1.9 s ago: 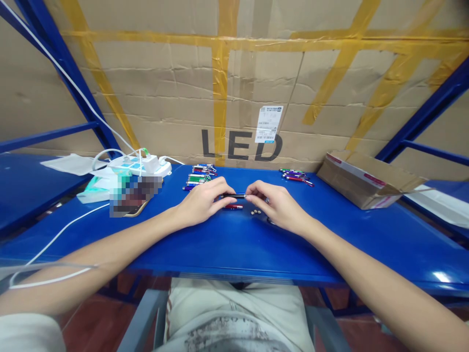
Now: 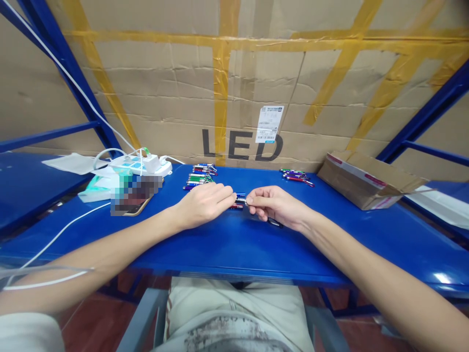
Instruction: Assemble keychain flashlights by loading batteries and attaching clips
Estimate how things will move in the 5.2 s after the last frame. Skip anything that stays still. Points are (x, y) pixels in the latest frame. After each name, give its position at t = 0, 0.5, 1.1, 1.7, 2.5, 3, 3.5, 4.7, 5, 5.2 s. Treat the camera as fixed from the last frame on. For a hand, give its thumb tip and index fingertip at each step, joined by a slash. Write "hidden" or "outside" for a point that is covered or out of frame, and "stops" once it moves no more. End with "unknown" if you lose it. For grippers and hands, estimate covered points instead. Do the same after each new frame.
black flashlight body: (237, 199) (238, 202) (235, 197) (235, 198) (235, 197) (238, 198) (236, 195) (233, 190) stops
black carabiner clip with end cap: (274, 223) (274, 223) (274, 223) (273, 219) (263, 192) (254, 192) (251, 195) (248, 192) stops
left hand: (234, 199)/(230, 202) (237, 202)/(228, 202) (236, 201)/(237, 198) (237, 203)/(238, 198) (236, 202)/(238, 198) (236, 202)/(240, 201) (234, 194)/(237, 198) (235, 194)/(239, 191) stops
right hand: (244, 203)/(250, 207) (242, 202)/(249, 207) (275, 220)/(279, 218) (279, 225)/(280, 225) (262, 195)/(270, 192) (254, 188)/(244, 186) (249, 194)/(248, 198) (248, 192)/(248, 192) (246, 199)/(247, 195) (246, 198)/(246, 196)

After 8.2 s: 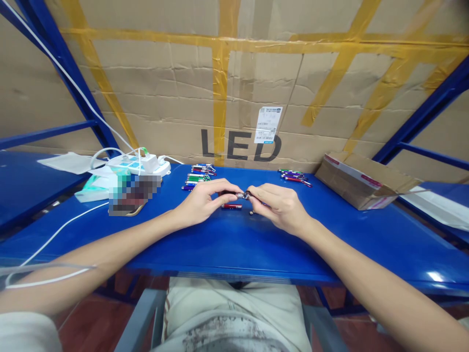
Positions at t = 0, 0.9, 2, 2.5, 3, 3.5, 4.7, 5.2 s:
black flashlight body: (230, 195) (227, 189) (227, 196) (230, 201) (227, 196) (225, 192) (211, 188) (227, 209)
black carabiner clip with end cap: (247, 195) (247, 189) (245, 191) (246, 196) (243, 195) (241, 193) (227, 191) (237, 215)
left hand: (237, 197)/(242, 194) (234, 194)/(236, 187) (236, 198)/(237, 194) (237, 205)/(241, 202) (232, 201)/(232, 197) (230, 195)/(231, 191) (219, 192)/(219, 190) (236, 217)/(239, 211)
right hand: (251, 199)/(243, 197) (252, 191)/(246, 191) (252, 193)/(245, 191) (251, 194)/(248, 196) (249, 197)/(244, 197) (247, 197)/(247, 195) (257, 184)/(257, 190) (260, 183)/(258, 188)

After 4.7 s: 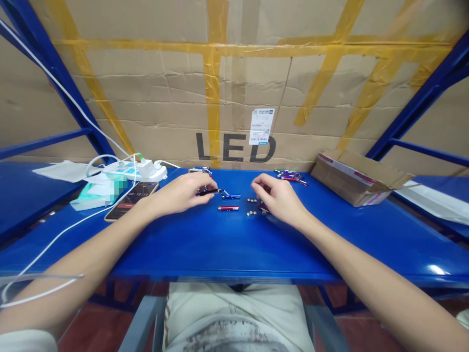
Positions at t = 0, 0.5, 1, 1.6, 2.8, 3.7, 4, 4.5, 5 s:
black flashlight body: (207, 191) (224, 212) (241, 240) (237, 232) (236, 237) stops
black carabiner clip with end cap: (224, 194) (234, 217) (248, 250) (256, 234) (258, 240) stops
left hand: (215, 195)/(216, 193) (233, 219)/(236, 213) (246, 247)/(251, 242) (242, 238)/(242, 233) (235, 210)/(237, 208) (233, 209)/(233, 207) stops
right hand: (253, 185)/(253, 191) (255, 184)/(254, 190) (246, 192)/(246, 199) (258, 240)/(258, 232) (254, 205)/(258, 205) (248, 214)/(249, 215) (247, 212)/(248, 213) (248, 211)/(248, 212) (250, 214)/(251, 215)

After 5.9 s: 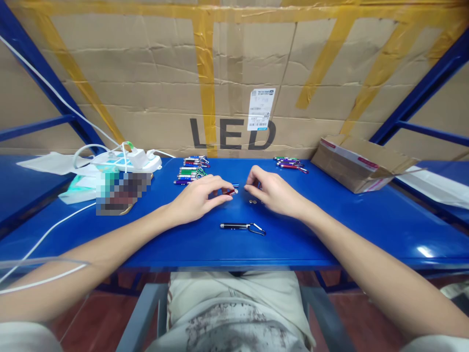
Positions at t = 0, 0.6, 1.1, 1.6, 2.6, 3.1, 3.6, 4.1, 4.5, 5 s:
right hand: (246, 186)/(250, 187) (240, 187)/(239, 185) (236, 192)/(238, 187) (235, 195)/(237, 193) (238, 200)/(241, 199) (246, 193)/(249, 190) (251, 202)/(251, 205) (248, 202)/(254, 204) (245, 187)/(249, 187) (239, 197)/(243, 193)

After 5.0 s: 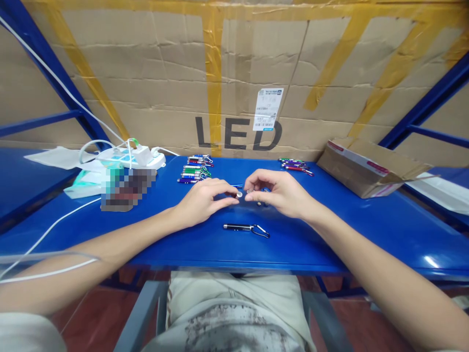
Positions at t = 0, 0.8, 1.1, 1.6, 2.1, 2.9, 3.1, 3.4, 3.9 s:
right hand: (243, 198)/(248, 193) (236, 199)/(243, 196) (236, 199)/(244, 197) (250, 189)/(254, 191) (259, 204)/(260, 205) (258, 209)/(260, 208) (254, 206)/(257, 207) (252, 193)/(254, 194) (249, 200)/(251, 193)

